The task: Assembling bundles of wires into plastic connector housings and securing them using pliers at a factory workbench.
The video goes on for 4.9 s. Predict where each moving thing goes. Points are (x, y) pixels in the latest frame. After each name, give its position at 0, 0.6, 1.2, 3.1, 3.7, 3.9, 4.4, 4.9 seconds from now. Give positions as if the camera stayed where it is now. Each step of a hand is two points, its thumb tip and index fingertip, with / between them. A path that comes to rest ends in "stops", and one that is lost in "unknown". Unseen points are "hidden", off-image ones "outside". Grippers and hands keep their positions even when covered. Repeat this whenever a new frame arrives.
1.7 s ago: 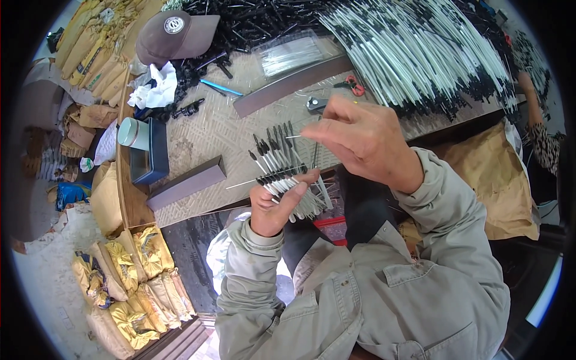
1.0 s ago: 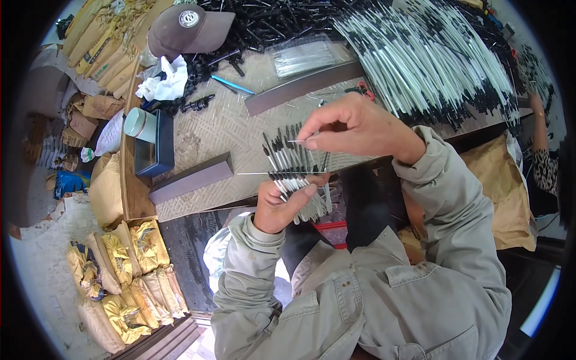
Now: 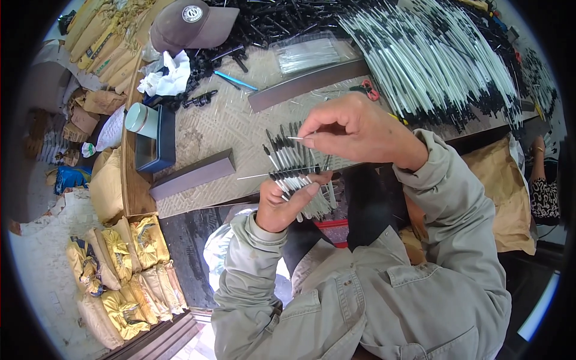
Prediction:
bundle of white ribs with black tips: (297, 172) (295, 174) (295, 180) (291, 175) (295, 179) (295, 182) (294, 185) (295, 193)
thin metal wire: (296, 138) (289, 139) (283, 146) (275, 144) (272, 149) (267, 151) (265, 163) (268, 168)
left hand: (313, 188)/(323, 180) (311, 189)/(321, 181) (310, 195)/(317, 180) (309, 194)/(317, 186) (312, 199)/(320, 183) (310, 199)/(318, 185) (306, 207)/(317, 195) (315, 210)/(323, 198)
right hand: (313, 144)/(306, 137) (306, 147)/(291, 138) (301, 149)/(288, 142) (292, 150)/(279, 146) (288, 156)/(281, 149) (283, 158)/(275, 150) (282, 174)/(274, 164) (283, 170)/(289, 162)

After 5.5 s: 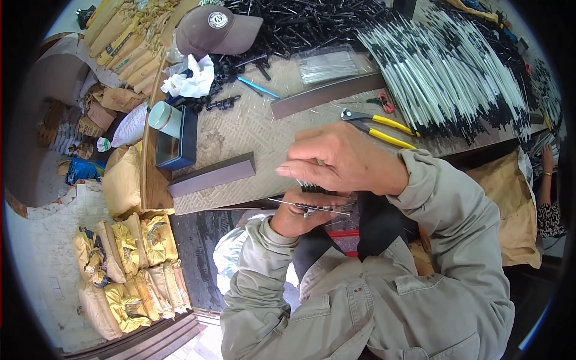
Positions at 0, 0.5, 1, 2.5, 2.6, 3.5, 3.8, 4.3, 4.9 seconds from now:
bundle of white ribs with black tips: (315, 198) (318, 181) (321, 197) (332, 190) (327, 190) stops
thin metal wire: (308, 176) (320, 179) (323, 214) (346, 205) (341, 204) (328, 215) (330, 215) (334, 219) (336, 220)
left hand: (332, 216)/(342, 202) (333, 215)/(341, 204) (331, 229)/(339, 211) (310, 207)/(337, 161) (308, 206)/(332, 161) (310, 193)/(330, 168) (312, 194)/(334, 170) (303, 200)/(333, 169) unknown
right hand: (294, 170)/(312, 163) (339, 179)/(320, 148) (326, 192)/(306, 170) (339, 46)/(344, 47) (335, 57)/(342, 57) (336, 88)/(335, 86) (334, 53)/(334, 56) (350, 140)/(344, 138) (350, 138)/(343, 135)

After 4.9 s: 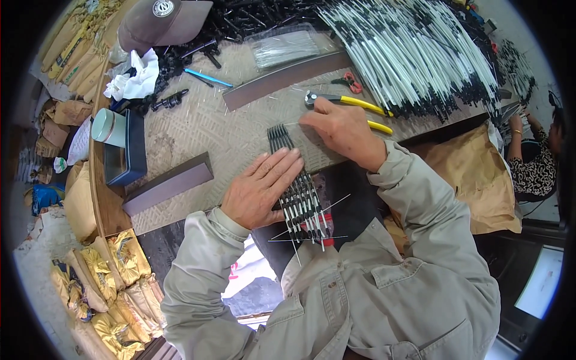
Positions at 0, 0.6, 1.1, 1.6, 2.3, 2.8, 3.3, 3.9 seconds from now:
thin metal wire: (311, 217) (313, 217) (312, 218) (315, 217) (318, 216) (326, 212) (328, 202) hidden
thin metal wire: (291, 124) (291, 124) (290, 123) (289, 124) (284, 125) (273, 127) (267, 130) (261, 139)
right hand: (316, 124)/(309, 122) (318, 124)/(309, 121) (316, 119)/(308, 118) (317, 120)/(311, 120) (309, 118)/(303, 118) (297, 122)/(293, 119) (310, 121)/(305, 118) (355, 299)/(352, 300)

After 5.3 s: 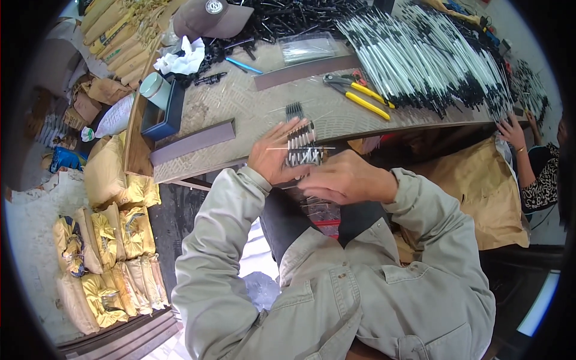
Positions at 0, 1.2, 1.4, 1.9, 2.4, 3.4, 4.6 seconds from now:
bundle of white ribs with black tips: (301, 144) (303, 156) (307, 141) (298, 144) (381, 162) (372, 195) (369, 201)
left hand: (307, 167)/(315, 135) (313, 169)/(306, 138) (315, 166)/(314, 131) (304, 164)/(307, 135) (367, 200)/(370, 170) (326, 289)/(346, 229) (207, 86)/(204, 81)
right hand: (314, 195)/(307, 186) (310, 141)/(303, 130) (340, 171)/(357, 117) (291, 173)/(280, 156) (364, 179)/(355, 155) (364, 177)/(353, 173) (357, 190)/(346, 184)

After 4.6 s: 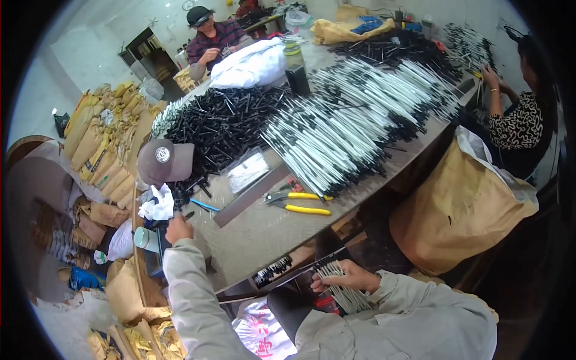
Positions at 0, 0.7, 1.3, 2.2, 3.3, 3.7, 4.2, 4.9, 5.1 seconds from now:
left hand: (185, 222)/(181, 219) (182, 178)/(189, 167) (144, 345)/(137, 343) (285, 275)/(289, 261) stops

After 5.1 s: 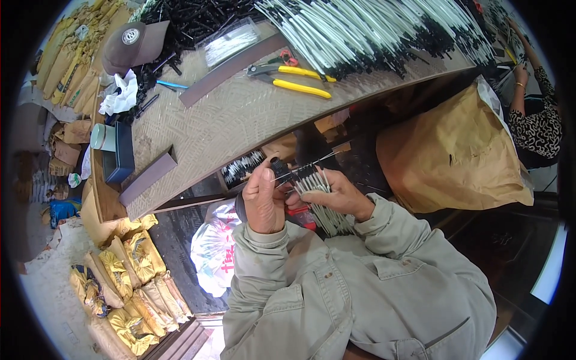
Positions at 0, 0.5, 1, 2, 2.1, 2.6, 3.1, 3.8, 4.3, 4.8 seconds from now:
bundle of white ribs with black tips: (321, 199) (326, 205) (326, 198) (325, 201) (325, 202) (318, 203) (325, 209) (314, 208) (319, 214) (318, 215)
black plastic connector housing: (279, 167) (283, 172) (284, 169) (284, 177) (284, 175) (278, 177) (281, 184) (277, 191) (286, 199) (282, 207)
left hand: (262, 169)/(273, 154) (292, 188)/(274, 165) (292, 189)/(272, 163) (295, 195)/(274, 169) (295, 194)/(273, 170) (278, 185)/(270, 168) (282, 195)/(277, 179) (273, 200)/(271, 182) (282, 208)/(286, 188) (279, 221)/(277, 193)
right hand: (304, 198)/(290, 178) (306, 202)/(297, 187) (307, 199)/(300, 186) (307, 203)/(297, 185) (307, 202)/(297, 182) (303, 207)/(289, 189) (304, 207)/(301, 187) (303, 206)/(295, 190) (307, 213)/(299, 199) (307, 217)/(309, 208)

